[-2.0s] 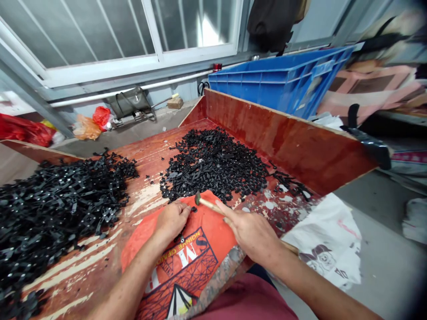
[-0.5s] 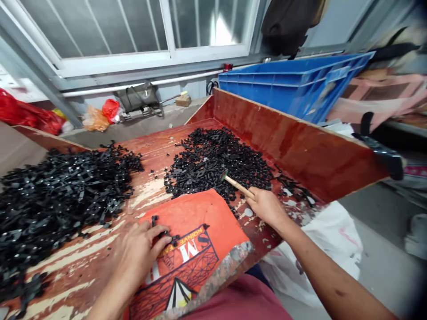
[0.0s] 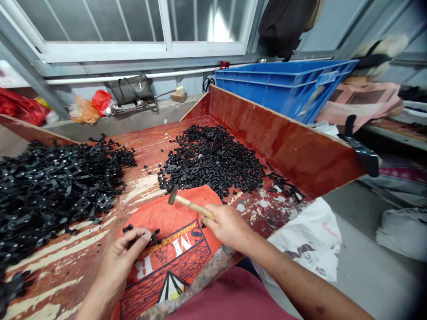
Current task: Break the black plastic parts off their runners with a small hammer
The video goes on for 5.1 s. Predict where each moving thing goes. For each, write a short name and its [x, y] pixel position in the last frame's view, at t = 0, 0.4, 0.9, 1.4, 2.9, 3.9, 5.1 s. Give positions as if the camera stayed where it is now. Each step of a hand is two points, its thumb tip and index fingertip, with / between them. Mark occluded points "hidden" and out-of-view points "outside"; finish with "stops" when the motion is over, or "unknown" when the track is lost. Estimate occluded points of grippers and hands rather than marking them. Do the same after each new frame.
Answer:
small hammer with wooden handle: [203, 212] [201, 203] [204, 216] [159, 223] [205, 229] [226, 224] [239, 223]
black plastic runner with round parts: [142, 236] [131, 254] [138, 253] [119, 263] [165, 234] [181, 215] [182, 218]
left hand: [154, 234]/[152, 236] [142, 249]/[140, 254] [148, 251]/[146, 260] [132, 260]/[129, 264] [173, 227]/[168, 228] [188, 216]/[180, 210] [189, 217]/[181, 212]
right hand: [206, 217]/[208, 221] [205, 211]/[205, 214] [209, 217]/[207, 220] [167, 226]/[171, 223] [217, 233]/[201, 215] [227, 228]/[218, 220] [237, 233]/[225, 210]

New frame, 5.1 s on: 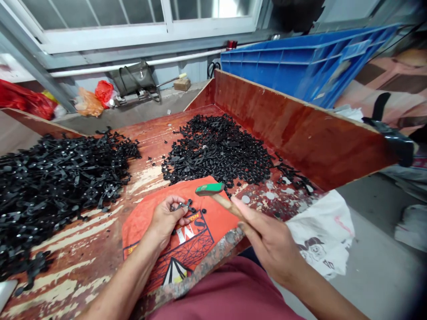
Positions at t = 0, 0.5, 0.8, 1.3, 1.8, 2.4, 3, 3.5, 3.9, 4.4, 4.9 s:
small hammer with wooden handle: [240, 215] [226, 224] [231, 212] [227, 208] [230, 210] [232, 206] stops
handful of small black plastic parts: hidden hidden hidden hidden hidden hidden [203, 161] [176, 189] [171, 204] [161, 220] [153, 224]
left hand: [191, 208]/[184, 203] [190, 208]/[185, 204] [106, 178]/[87, 160] [205, 211]/[205, 212] [199, 206]/[199, 212] [160, 177]/[163, 166] [197, 164]/[201, 159] [170, 188]/[174, 182] [149, 209]/[149, 201] [137, 235]/[143, 222] [131, 201]/[133, 190]
right hand: [240, 225]/[228, 201] [228, 229]/[215, 209] [230, 216]/[220, 204] [227, 214]/[218, 206] [236, 216]/[223, 205] [242, 189]/[236, 182] [201, 165]/[202, 164] [180, 180]/[180, 178] [193, 195]/[183, 194] [188, 225]/[179, 223] [162, 223]/[152, 222]

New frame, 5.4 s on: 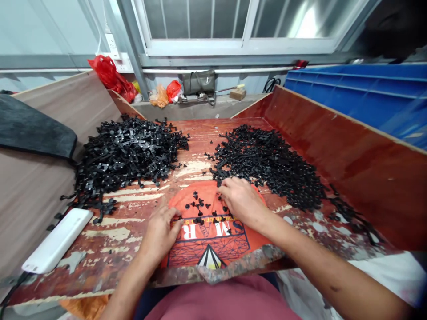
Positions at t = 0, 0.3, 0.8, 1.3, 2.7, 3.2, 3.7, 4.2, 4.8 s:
handful of small black plastic parts: [206, 210] [210, 202] [205, 207] [202, 209] [201, 212] [201, 214] [199, 214] [198, 216] [202, 211]
left hand: [180, 219]/[181, 218] [190, 222]/[191, 217] [193, 219]/[193, 219] [183, 223]/[182, 226] [189, 199]/[191, 202] [179, 198]/[182, 202] [188, 193]/[190, 196] [183, 200]/[187, 200] [186, 206]/[194, 210]
right hand: [223, 196]/[220, 198] [200, 223]/[200, 227] [210, 219]/[205, 220] [200, 217]/[198, 220] [204, 200]/[201, 204] [217, 199]/[211, 204] [207, 202]/[206, 205] [201, 208]/[204, 213] [210, 210]/[210, 214]

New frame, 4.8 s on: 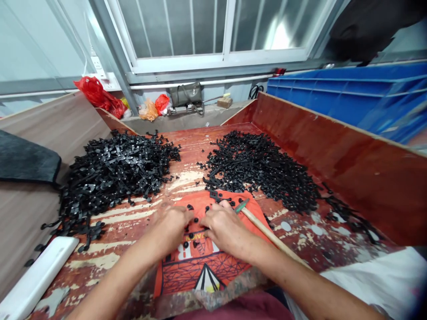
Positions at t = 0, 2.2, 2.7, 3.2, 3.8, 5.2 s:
handful of small black plastic parts: [197, 224] [202, 222] [202, 222] [202, 222] [200, 221] [217, 219]

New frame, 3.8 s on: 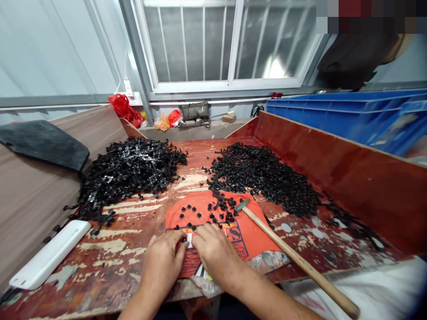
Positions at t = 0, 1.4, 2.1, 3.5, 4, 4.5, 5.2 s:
handful of small black plastic parts: [202, 218] [219, 216] [213, 215] [217, 219] [219, 217] [221, 216] [220, 222]
left hand: [183, 242]/[186, 239] [215, 227]/[217, 227] [210, 245]/[209, 251] [207, 216]/[206, 221] [214, 218]/[214, 222] [221, 220]/[222, 222] [220, 213]/[220, 217]
right hand: [197, 243]/[195, 248] [230, 241]/[227, 247] [244, 228]/[231, 224] [231, 225]/[230, 232] [236, 229]/[233, 234] unknown

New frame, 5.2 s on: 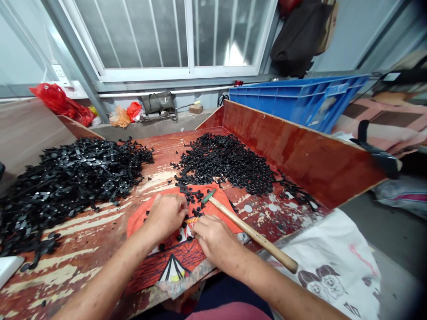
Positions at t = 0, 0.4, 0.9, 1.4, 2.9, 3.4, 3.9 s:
handful of small black plastic parts: [189, 218] [189, 218] [193, 220] [179, 221] stops
left hand: [185, 210]/[185, 213] [186, 211]/[191, 214] [191, 208]/[192, 210] [170, 201]/[170, 203] [174, 195]/[173, 196] [171, 199]/[170, 202] [168, 198]/[171, 203]
right hand: [200, 233]/[195, 239] [205, 243]/[205, 252] [206, 217]/[206, 221] [201, 208]/[202, 214] [194, 199]/[192, 203] unknown

